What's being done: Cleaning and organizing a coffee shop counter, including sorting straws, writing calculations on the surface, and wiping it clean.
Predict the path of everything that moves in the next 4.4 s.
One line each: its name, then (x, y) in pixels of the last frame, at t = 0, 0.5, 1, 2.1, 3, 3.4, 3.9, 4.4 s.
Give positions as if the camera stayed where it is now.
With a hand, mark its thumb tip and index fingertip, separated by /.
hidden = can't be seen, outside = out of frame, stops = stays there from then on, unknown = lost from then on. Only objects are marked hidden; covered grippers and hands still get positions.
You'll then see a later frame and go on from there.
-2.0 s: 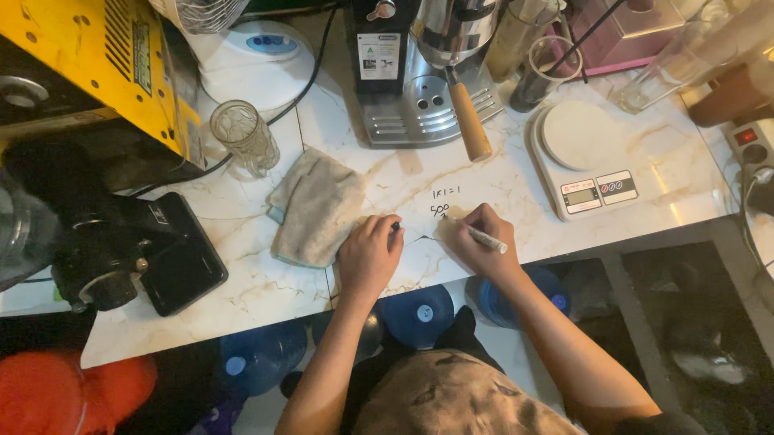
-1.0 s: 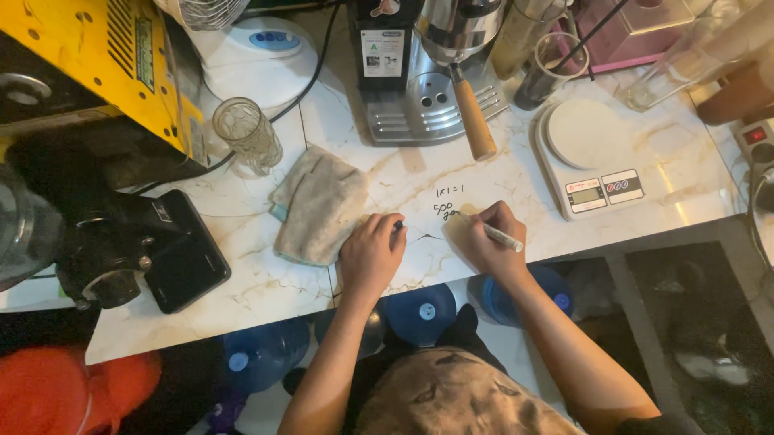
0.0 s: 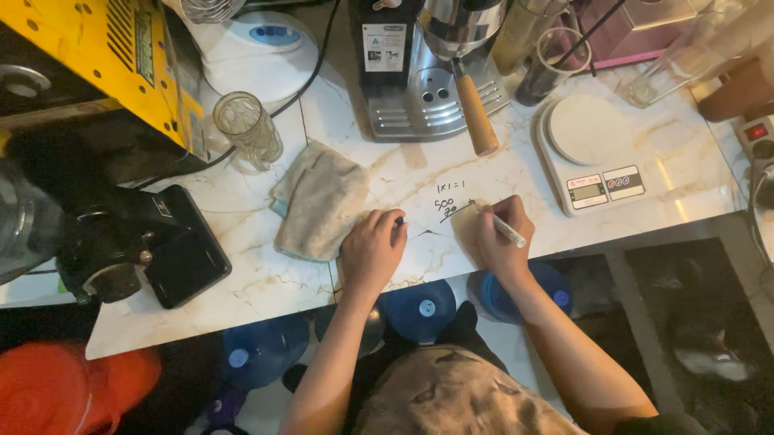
white marker pen: (505, 230) (501, 232) (504, 228) (500, 233) (493, 237) (495, 237) (482, 240) (476, 250)
black marker cap: (400, 221) (399, 220) (398, 219) (397, 222) (398, 220) (398, 220) (412, 228) (424, 246)
left hand: (405, 226)/(400, 216) (404, 226)/(399, 216) (403, 226)/(398, 217) (403, 227)/(398, 217) (403, 227)/(398, 218) (404, 226)/(399, 216) (409, 237)/(408, 221) (425, 253)/(422, 241)
right hand: (485, 209)/(493, 215) (477, 215)/(484, 219) (478, 212)/(486, 219) (469, 220)/(478, 224) (463, 225)/(472, 229) (464, 224)/(474, 229) (456, 238)/(461, 232) (449, 258)/(453, 249)

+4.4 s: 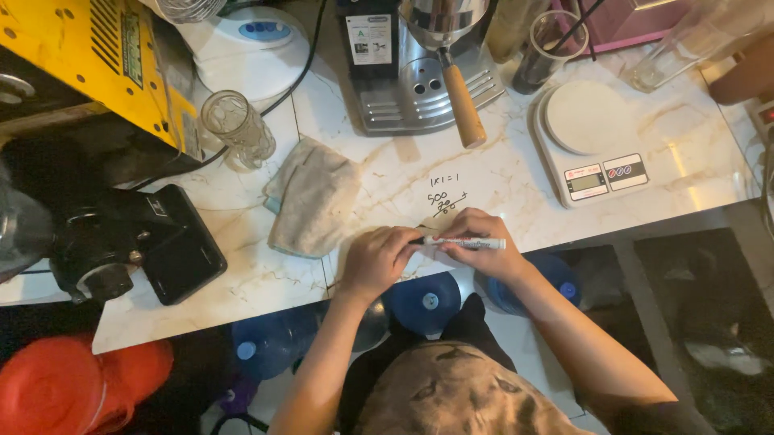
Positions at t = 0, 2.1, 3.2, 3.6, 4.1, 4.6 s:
beige and teal patterned cleaning cloth: (311, 198) (346, 198) (381, 199) (417, 196) (357, 231) (371, 246)
left hand: (419, 248)/(416, 236) (361, 227)/(338, 222) (308, 268)/(284, 253) (311, 267)/(288, 251) (312, 263)/(293, 246) (307, 262)/(292, 248)
right hand: (444, 252)/(448, 242) outside (384, 228)/(381, 196) (423, 227)/(418, 195) (370, 260)/(362, 228) (379, 275)/(371, 243)

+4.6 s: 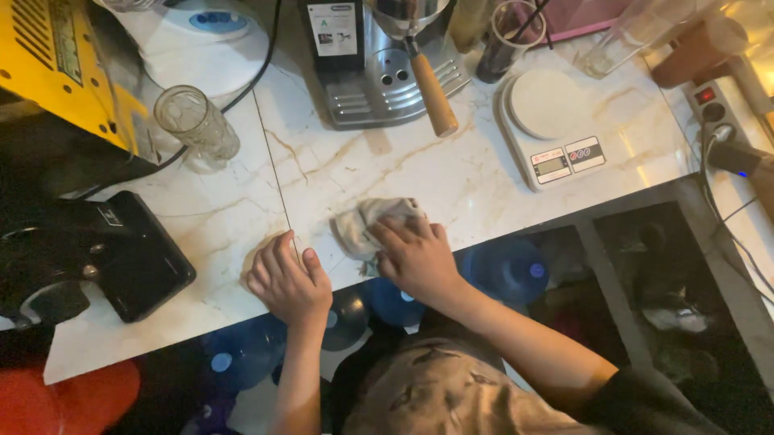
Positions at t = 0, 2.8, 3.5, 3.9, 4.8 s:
beige and teal patterned cleaning cloth: (376, 227) hidden (547, 390) (562, 361) (367, 200)
right hand: (383, 258)/(374, 226) outside (661, 425)/(590, 407) (609, 364)/(567, 337) (356, 244)/(346, 199)

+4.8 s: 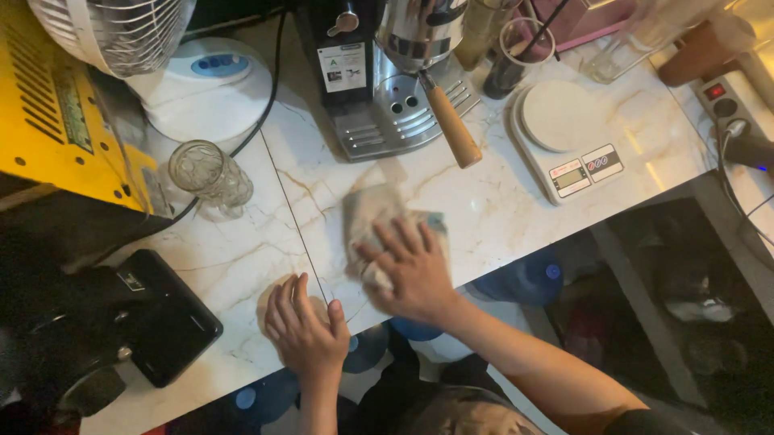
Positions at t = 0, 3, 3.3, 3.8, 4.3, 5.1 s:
beige and teal patterned cleaning cloth: (389, 236) (702, 408) (701, 403) (726, 402) (632, 351) (616, 384)
right hand: (383, 280)/(369, 237) (741, 414)/(705, 392) (739, 407)/(702, 385) outside/(733, 380) (718, 428)/(712, 394) (682, 411)/(674, 412)

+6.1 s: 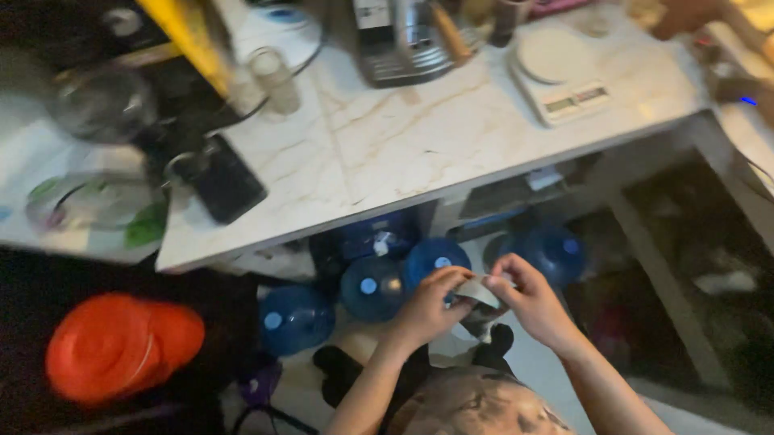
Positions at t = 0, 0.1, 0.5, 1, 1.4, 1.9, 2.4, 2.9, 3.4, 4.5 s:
beige and teal patterned cleaning cloth: (479, 300) (467, 295) (437, 293) (413, 309) (428, 310) (410, 296) (407, 318) (416, 323) (437, 331) (469, 310)
left hand: (472, 305)/(470, 279) (462, 303)/(453, 281) (399, 312)/(408, 289) (351, 365)/(352, 334) (353, 367)/(344, 338) (295, 356)/(284, 320) (324, 351)/(323, 344) (304, 329)/(309, 316) (309, 314)/(316, 315) (322, 294)/(332, 295)
right hand: (491, 279)/(493, 280) (480, 276)/(483, 277) (465, 296)/(453, 280) (474, 242)/(459, 236) (496, 243)/(488, 234) (513, 256)/(496, 251) (459, 244)/(445, 278) (491, 276)/(485, 299) (554, 310)/(534, 291) (651, 316)/(651, 302)

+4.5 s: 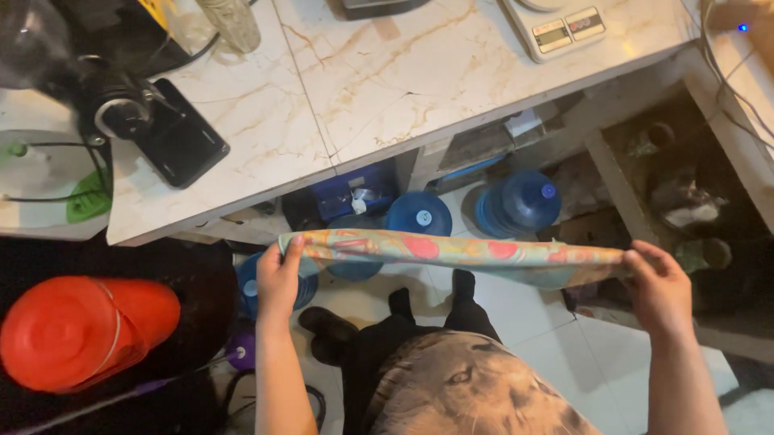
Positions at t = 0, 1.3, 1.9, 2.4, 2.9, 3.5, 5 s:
beige and teal patterned cleaning cloth: (457, 254) (614, 324) (661, 371) (663, 303) (648, 340) (692, 347) (514, 282)
right hand: (635, 256)/(635, 243) outside outside (708, 351)/(703, 353) (691, 345)/(673, 342) (707, 378)/(727, 352) (623, 315)/(592, 305)

